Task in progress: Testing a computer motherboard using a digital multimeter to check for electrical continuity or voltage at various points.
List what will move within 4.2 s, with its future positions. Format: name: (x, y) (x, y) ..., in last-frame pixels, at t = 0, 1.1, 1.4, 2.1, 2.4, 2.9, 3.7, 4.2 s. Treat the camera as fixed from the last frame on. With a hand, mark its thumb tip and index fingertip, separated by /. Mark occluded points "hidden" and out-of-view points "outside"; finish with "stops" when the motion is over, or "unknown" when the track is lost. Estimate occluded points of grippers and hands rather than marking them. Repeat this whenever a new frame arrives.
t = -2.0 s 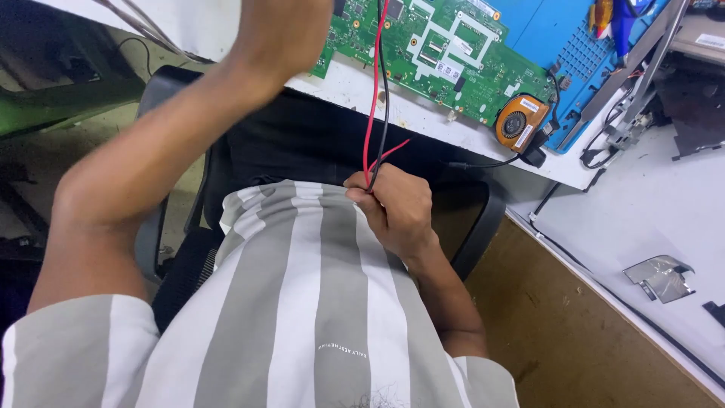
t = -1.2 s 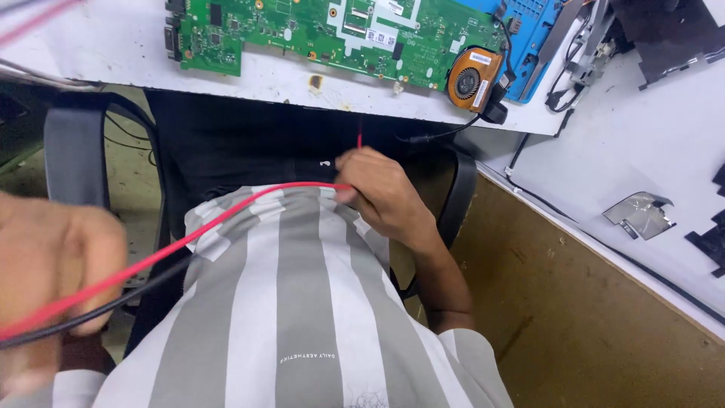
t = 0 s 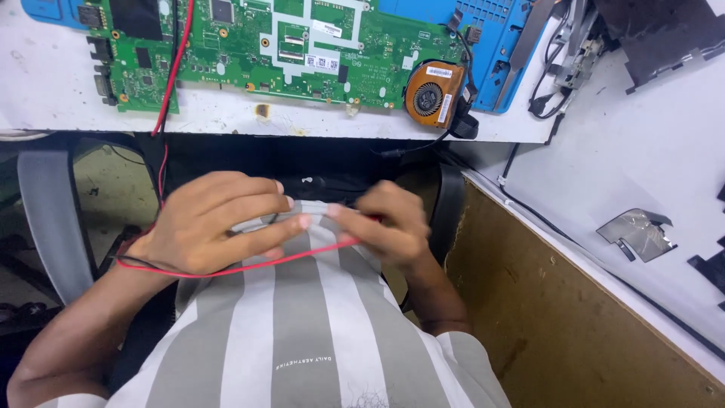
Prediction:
green laptop motherboard: (272, 48) (270, 45) (268, 53) (305, 74) (320, 81) (347, 98) (260, 156) (247, 95)
red multimeter probe with lead: (362, 232) (490, 66) (483, 64) (497, 165) (519, 207) (508, 195) (489, 261) (437, 160)
black multimeter probe with lead: (266, 221) (83, 142) (79, 157) (54, 99) (68, 80) outside outside (60, 131)
left hand: (286, 253)/(298, 224) (182, 116)/(101, 28) (192, 118)/(95, 48) (194, 100)/(122, 7) (195, 97)/outside (69, 28)/outside (29, 159)/(82, 89) (105, 106)/(89, 44)
right hand: (351, 240)/(350, 225) (431, 58)/(471, 27) (434, 50)/(466, 46) (456, 147)/(476, 145) (489, 180)/(506, 181) (484, 194)/(491, 192) (474, 243)/(464, 230) (423, 133)/(406, 129)

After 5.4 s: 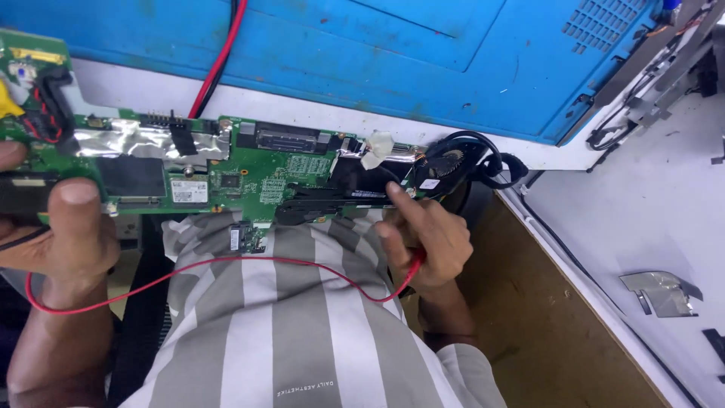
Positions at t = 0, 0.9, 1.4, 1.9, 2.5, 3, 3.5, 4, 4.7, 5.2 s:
green laptop motherboard: (252, 172) (245, 164) (239, 170) (242, 174) (234, 174) (237, 178) (237, 179) (227, 187) (174, 212) (164, 224)
red multimeter probe with lead: (417, 263) (370, 274) (394, 265) (397, 243) (400, 223) (410, 218) (416, 217) (362, 275) (214, 226) (223, 216)
black multimeter probe with lead: (28, 238) (10, 241) (7, 243) (8, 239) (2, 249) (5, 250) outside outside outside outside
silver and black foil strip: (149, 142) (149, 142) (149, 142) (149, 142) (149, 142) (149, 142) (149, 142) (149, 142) (138, 133) (140, 127)
left hand: (72, 184)/(22, 156) (63, 180)/(1, 142) (66, 179)/(4, 133) (69, 176)/(3, 129) (63, 184)/outside (63, 186)/outside (57, 186)/outside (60, 189)/(1, 148) (47, 207)/outside (25, 212)/outside
right hand: (368, 231)/(382, 200) (329, 234)/(352, 201) (364, 211)/(390, 183) (354, 190)/(374, 171) (354, 176)/(365, 169) (354, 177)/(368, 169) (357, 168)/(368, 170) (305, 208)/(322, 195) (153, 158)/(171, 171) (197, 139)/(181, 157)

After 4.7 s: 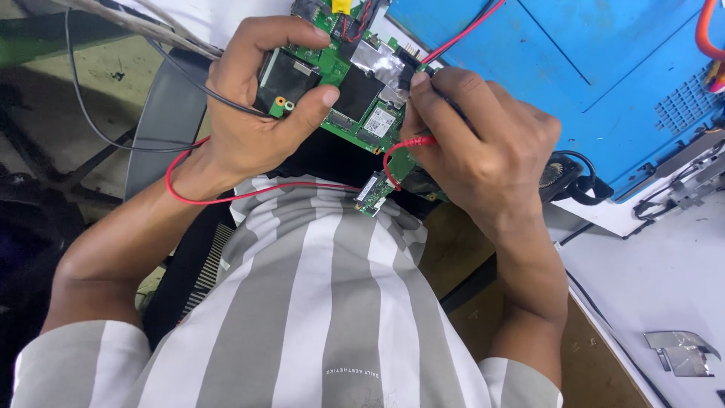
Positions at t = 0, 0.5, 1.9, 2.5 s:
green laptop motherboard: (402, 122) (399, 126) (419, 127) (421, 125)
red multimeter probe with lead: (425, 142) (420, 142) (483, 53) (492, 50)
silver and black foil strip: (385, 66) (378, 65) (402, 47) (402, 46)
right hand: (419, 77)/(419, 91) (445, 76)/(422, 87) (419, 43)/(438, 56) (418, 37)/(437, 46)

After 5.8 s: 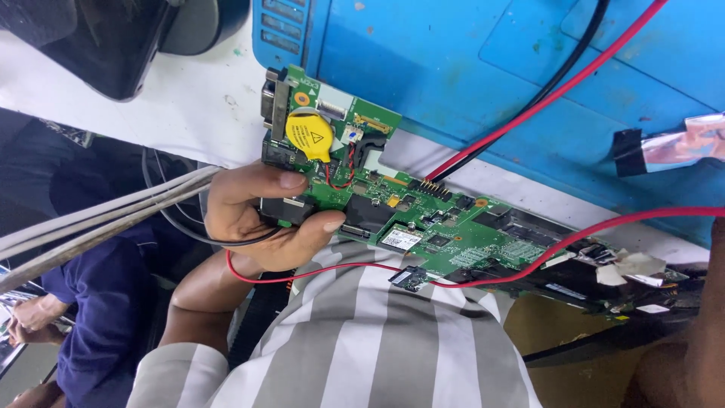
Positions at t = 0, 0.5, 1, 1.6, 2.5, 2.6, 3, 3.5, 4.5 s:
green laptop motherboard: (464, 232) (462, 231) (453, 234) (435, 236) (424, 224) (422, 224) (424, 225) (424, 223) (413, 280)
red multimeter probe with lead: hidden hidden hidden (433, 324) (410, 295) (409, 295) (414, 306) (402, 302) (561, 314)
black multimeter probe with lead: (261, 238) (262, 236) (253, 236) (245, 238) (244, 239) (243, 240) (246, 239) (244, 238) (210, 272)
left hand: (333, 218)/(288, 187) (335, 218)/(291, 184) (331, 211)/(291, 178) (332, 212)/(288, 173) (328, 214)/(284, 175) (327, 214)/(283, 176) (329, 214)/(282, 175) (327, 214)/(282, 176) (268, 261)/(234, 181)

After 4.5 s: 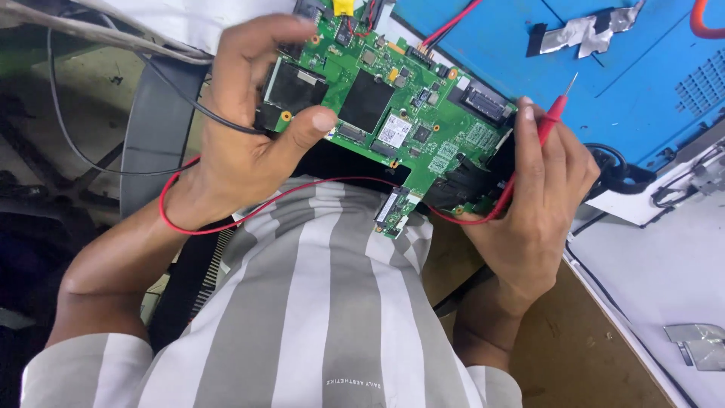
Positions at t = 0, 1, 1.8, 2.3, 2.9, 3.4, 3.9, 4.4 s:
green laptop motherboard: (436, 125) (408, 124) stops
red multimeter probe with lead: (532, 147) (491, 224) (379, 237) (419, 195) (413, 170) (441, 146) (431, 138) (429, 145)
black multimeter probe with lead: (249, 130) outside (253, 317) (166, 148) (215, 142) (234, 137) (242, 136) (251, 138)
left hand: (319, 106)/(287, 29) outside/(193, 297) (302, 335)/(325, 293) (233, 132)/(253, 89) (270, 117)/(277, 79) (284, 95)/(286, 84) (288, 87)/(285, 84) (294, 83)/(290, 86)
right hand: (439, 172)/(532, 112) (402, 264)/(469, 190) (331, 249)/(325, 242) (462, 254)/(422, 153) (388, 161)/(406, 124) (405, 118)/(413, 96) (393, 110)/(398, 91) (386, 112)/(392, 89)

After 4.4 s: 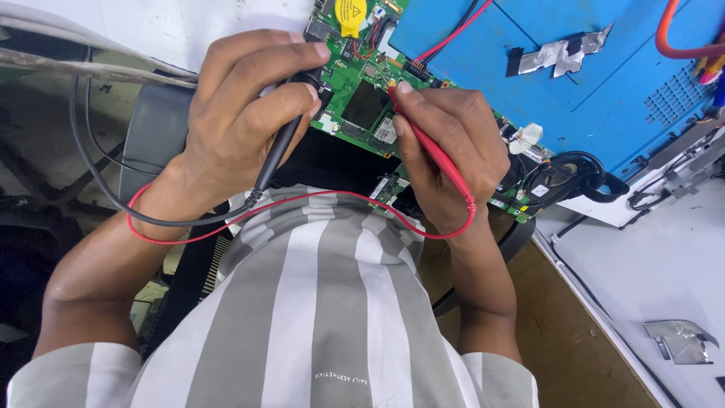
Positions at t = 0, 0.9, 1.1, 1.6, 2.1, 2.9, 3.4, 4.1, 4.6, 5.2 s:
green laptop motherboard: (413, 125) (413, 125) (413, 125) (413, 125) (413, 125) (446, 132) (469, 127) (477, 126) stops
red multimeter probe with lead: (434, 147) (431, 149) (431, 150) (433, 154) (431, 159) (610, 200) (593, 179) (590, 184) (592, 175) (571, 174)
black multimeter probe with lead: (283, 138) (291, 142) (296, 145) (305, 145) (319, 146) (299, 88) (334, 78) stops
left hand: (315, 89)/(312, 92) (311, 95)/(315, 92) (308, 95)/(319, 91) (313, 95)/(325, 90) (327, 96)/(328, 91) (313, 129)/(277, 74) (464, 162)/(479, 154) (544, 108)/(516, 118) (551, 113)/(511, 123) (539, 148)/(519, 151)
right hand: (396, 117)/(402, 97) (394, 118)/(398, 95) (394, 118)/(399, 95) (394, 117)/(398, 93) (403, 120)/(403, 96) (616, 198)/(586, 151) (587, 160)/(562, 142) (582, 170)/(550, 152) (570, 162)/(565, 131) (530, 148)/(548, 136)

